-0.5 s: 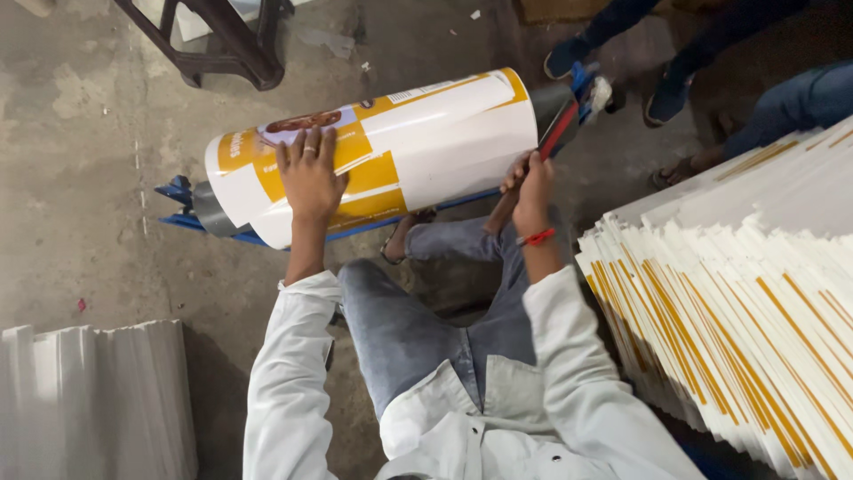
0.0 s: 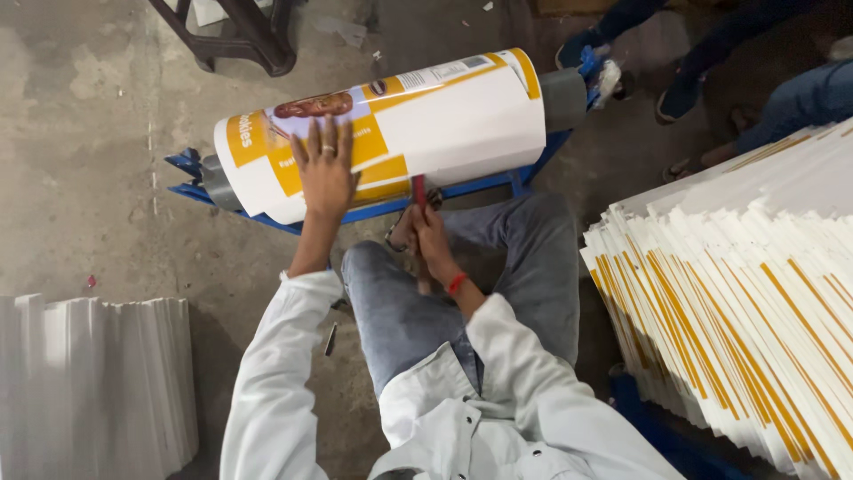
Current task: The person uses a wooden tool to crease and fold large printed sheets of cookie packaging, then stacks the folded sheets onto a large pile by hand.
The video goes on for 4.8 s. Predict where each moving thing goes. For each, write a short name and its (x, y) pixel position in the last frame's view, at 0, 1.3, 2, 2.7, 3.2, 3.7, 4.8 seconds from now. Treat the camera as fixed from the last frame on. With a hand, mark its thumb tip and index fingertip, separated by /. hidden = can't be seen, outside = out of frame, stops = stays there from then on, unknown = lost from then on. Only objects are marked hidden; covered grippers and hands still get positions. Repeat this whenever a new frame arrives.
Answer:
red and brown wooden tool: (421, 232) (505, 161) (493, 166) (475, 169) (452, 216) (526, 150) (434, 229)
bunch of yellow and white cookie packaging sheets: (381, 133) (380, 154) (378, 152) (378, 142) (379, 128) (370, 145) (370, 140)
left hand: (361, 171)/(344, 123) (336, 129)/(323, 103) (333, 119)/(322, 98) (333, 125)/(328, 99) (358, 164)/(348, 121) (352, 155)/(330, 117) (354, 177)/(337, 137)
right hand: (426, 201)/(422, 215) (505, 143)/(499, 160) (490, 150)/(490, 165) (476, 159)/(473, 176) (446, 180)/(445, 197) (520, 139)/(512, 152) (432, 185)/(431, 199)

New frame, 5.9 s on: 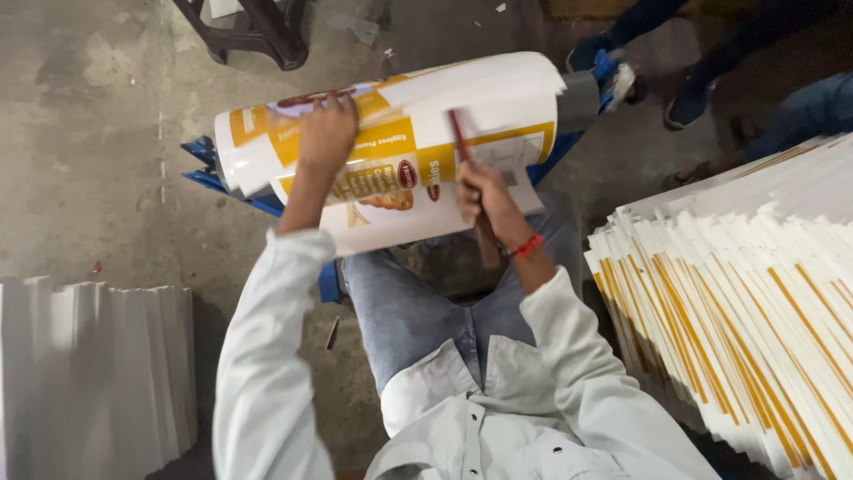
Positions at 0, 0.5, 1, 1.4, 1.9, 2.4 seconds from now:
red and brown wooden tool: (473, 188) (493, 172) (505, 159) (449, 211) (545, 147) (481, 198)
left hand: (346, 122)/(345, 107) (356, 135)/(350, 115) (347, 119)/(349, 115) (353, 146)/(353, 127) (357, 125)/(361, 111) (344, 138)/(344, 116)
right hand: (475, 163)/(474, 177) (494, 140)/(488, 152) (500, 143)/(497, 159) (448, 172)/(446, 187) (541, 134)/(529, 145) (486, 163)/(482, 178)

